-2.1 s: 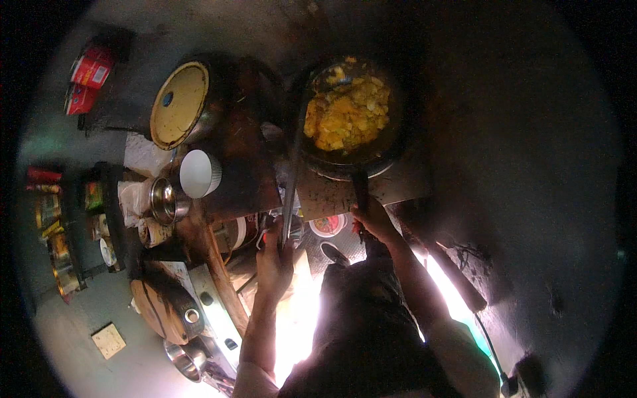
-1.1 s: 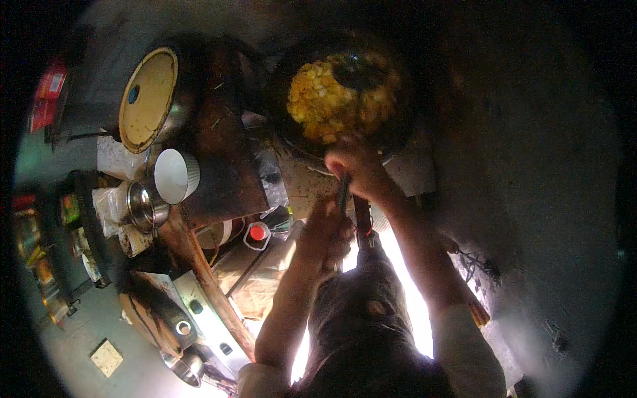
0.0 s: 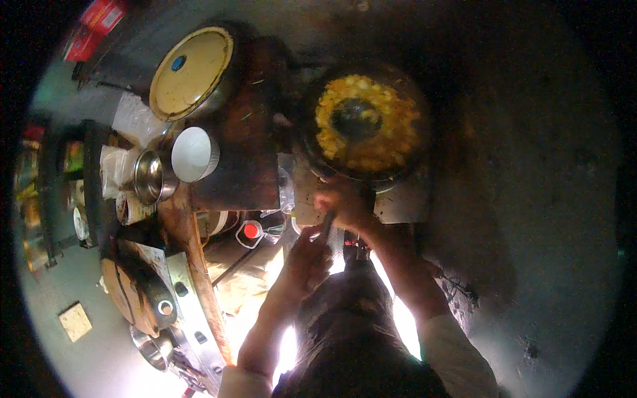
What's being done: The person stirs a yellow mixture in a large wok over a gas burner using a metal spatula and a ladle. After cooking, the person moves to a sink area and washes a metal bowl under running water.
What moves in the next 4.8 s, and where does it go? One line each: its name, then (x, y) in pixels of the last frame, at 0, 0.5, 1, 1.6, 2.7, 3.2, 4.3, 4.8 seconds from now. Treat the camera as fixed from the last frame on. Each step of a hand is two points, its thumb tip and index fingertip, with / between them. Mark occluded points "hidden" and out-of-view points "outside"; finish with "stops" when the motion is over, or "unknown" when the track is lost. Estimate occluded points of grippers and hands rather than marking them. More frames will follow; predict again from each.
black wok with long handle: (364, 123) (364, 123) (364, 123) (364, 123) (368, 124) (363, 131) (358, 146) (370, 128)
long-handled metal ladle: (340, 174) (357, 167) (340, 186) (366, 156) (343, 160) (330, 190) (259, 209) (347, 161)
left hand: (318, 246)/(325, 233) (326, 233)/(333, 225) (325, 251)/(329, 237) (335, 220)/(340, 208) (291, 223)/(301, 199) (283, 257)/(292, 236) (226, 281)/(223, 262) (302, 223)/(309, 201)
right hand: (319, 211)/(324, 208) (338, 206)/(340, 201) (326, 212)/(333, 209) (331, 187)/(337, 185) (356, 220)/(358, 220) (353, 218)/(356, 225) (343, 253)/(343, 246) (346, 220)/(350, 222)

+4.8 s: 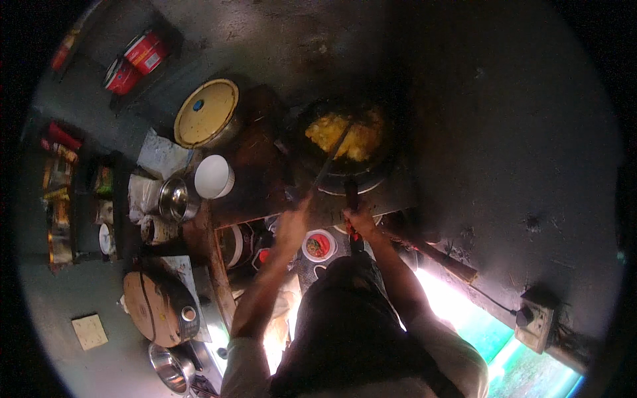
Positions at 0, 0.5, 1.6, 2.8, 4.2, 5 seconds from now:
long-handled metal ladle: (329, 159) (312, 162) (321, 169) (328, 149) (332, 151) (311, 178)
left hand: (305, 216)/(307, 197) (285, 216)/(286, 200) (303, 249)/(297, 222) (328, 187)/(328, 179) (330, 199)/(327, 188) (301, 233)/(297, 210)
right hand: (342, 213)/(346, 215) (337, 215)/(340, 214) (346, 213)/(352, 198) (320, 187)/(324, 180) (320, 195)/(324, 188) (292, 224)/(293, 217)

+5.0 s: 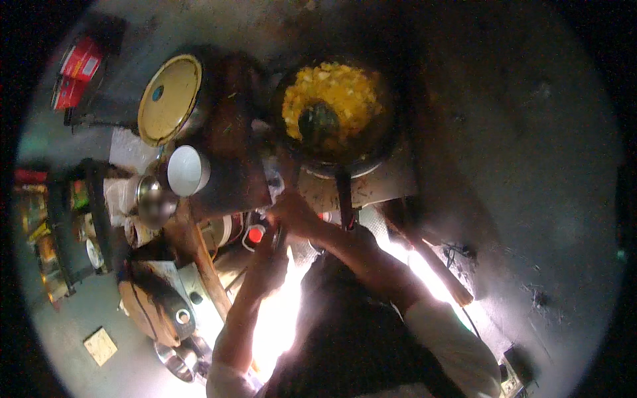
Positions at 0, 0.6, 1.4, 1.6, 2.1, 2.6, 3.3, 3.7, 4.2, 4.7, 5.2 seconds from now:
black wok with long handle: (333, 111) (333, 111) (333, 111) (333, 111) (333, 111) (338, 114) (338, 115) (336, 114) (341, 112) (340, 113) (338, 151)
long-handled metal ladle: (298, 174) (301, 158) (330, 152) (322, 143) (322, 144) (310, 152) (317, 156) (292, 136) (315, 170) (314, 174) (271, 242)
left hand: (286, 244)/(280, 218) (294, 212)/(303, 206) (319, 197)/(323, 184) (319, 195)/(316, 182) (311, 204)/(308, 186) (261, 217)/(276, 191) (275, 207)/(285, 188) (268, 195)/(273, 165) (322, 233)/(306, 209) (292, 259)/(290, 231) (254, 301)/(249, 282)
right hand: (277, 226)/(277, 219) (300, 207)/(300, 201) (310, 193)/(317, 184) (303, 190)/(312, 182) (313, 187)/(315, 171) (343, 199)/(348, 201) (345, 197)/(350, 202) (344, 197)/(348, 199) (345, 197)/(348, 200) (345, 200)/(348, 202) (339, 243)/(341, 256)

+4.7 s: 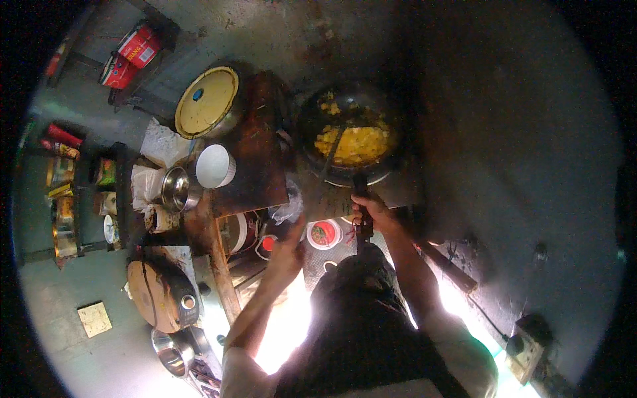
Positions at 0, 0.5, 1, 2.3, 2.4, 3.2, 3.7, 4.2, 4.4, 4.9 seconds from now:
black wok with long handle: (350, 127) (348, 157) (350, 135) (345, 126) stops
long-handled metal ladle: (327, 167) (287, 220) (280, 209) (314, 160) (316, 164) (325, 160) (347, 142) (327, 151) (350, 150) (313, 151)
left hand: (304, 244)/(304, 215) (263, 282)/(262, 258) (260, 271)/(257, 249) (309, 222)/(310, 207) (309, 233)/(308, 215) (336, 192)/(335, 182) (329, 190)/(334, 179) (334, 183)/(343, 185) (338, 188)/(342, 185) (305, 216)/(302, 198)
right hand: (354, 198)/(357, 201) (347, 234)/(349, 246) (347, 206)/(352, 217) (334, 195)/(326, 177) (315, 202)/(304, 194) (320, 194)/(325, 191) (325, 185)/(335, 182) (321, 187)/(325, 184) (331, 181)/(335, 182) (305, 195)/(300, 181)

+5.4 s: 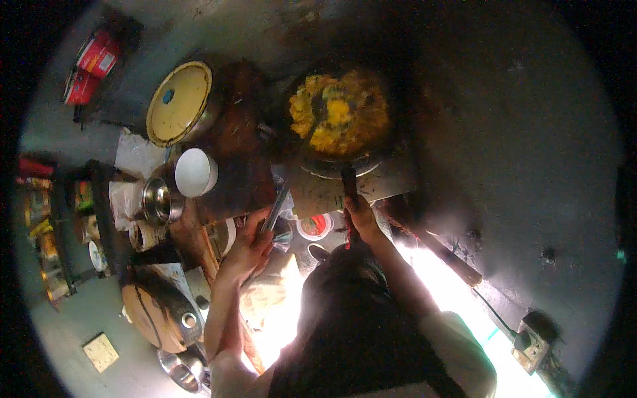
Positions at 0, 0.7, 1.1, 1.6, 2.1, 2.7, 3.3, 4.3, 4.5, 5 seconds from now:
black wok with long handle: (338, 115) (332, 114) (331, 115) (334, 118) (334, 116) (334, 116) (341, 116) (340, 137) (334, 145) (332, 143)
long-handled metal ladle: (298, 163) (301, 144) (302, 141) (303, 152) (323, 141) (295, 133) (322, 158) (295, 223) (280, 237) (274, 228)
left hand: (277, 231)/(276, 209) (294, 199)/(292, 179) (250, 205)/(268, 177) (247, 204)/(268, 179) (303, 212)/(303, 186) (282, 189)/(280, 163) (340, 214)/(328, 194) (276, 281)/(276, 255) (268, 287)/(265, 263) (268, 278)/(262, 254)
right hand: (346, 199)/(346, 206) (346, 193)/(348, 198) (343, 194)/(347, 203) (352, 193)/(353, 201) (376, 210)/(366, 207) (371, 212)/(359, 212) (342, 204)/(346, 204) (348, 226)/(348, 238) (344, 234)/(343, 238) (344, 228)/(343, 220)

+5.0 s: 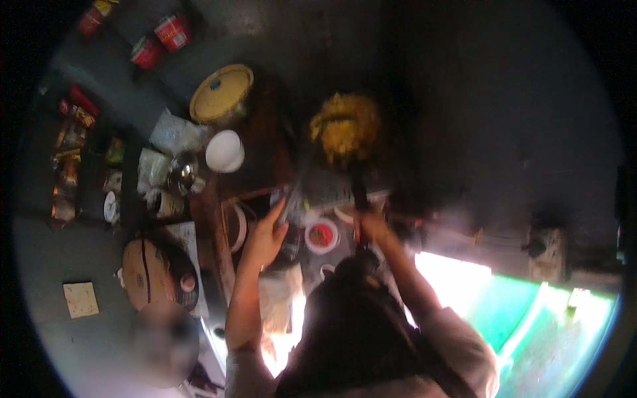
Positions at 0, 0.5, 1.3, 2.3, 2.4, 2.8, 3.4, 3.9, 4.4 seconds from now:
black wok with long handle: (347, 135) (351, 121) (351, 125) (348, 119) stops
long-handled metal ladle: (298, 177) (345, 134) (342, 130) (348, 146) (337, 138) (331, 127) (326, 141) (350, 134) (331, 136)
left hand: (284, 225)/(283, 201) (331, 174)/(330, 154) (331, 186)/(327, 163) (335, 169)/(342, 172) (330, 162)/(336, 165) (331, 157)/(336, 161) (322, 161)/(329, 160) (336, 158)/(342, 160) (329, 169)/(327, 162)
right hand: (355, 198)/(354, 195) (353, 185)/(356, 188) (349, 193)/(352, 190) (336, 164)/(335, 165) (332, 165)/(330, 162) (326, 154)/(328, 157) (318, 162)/(323, 164) (333, 156)/(334, 153) (323, 168)/(319, 157)

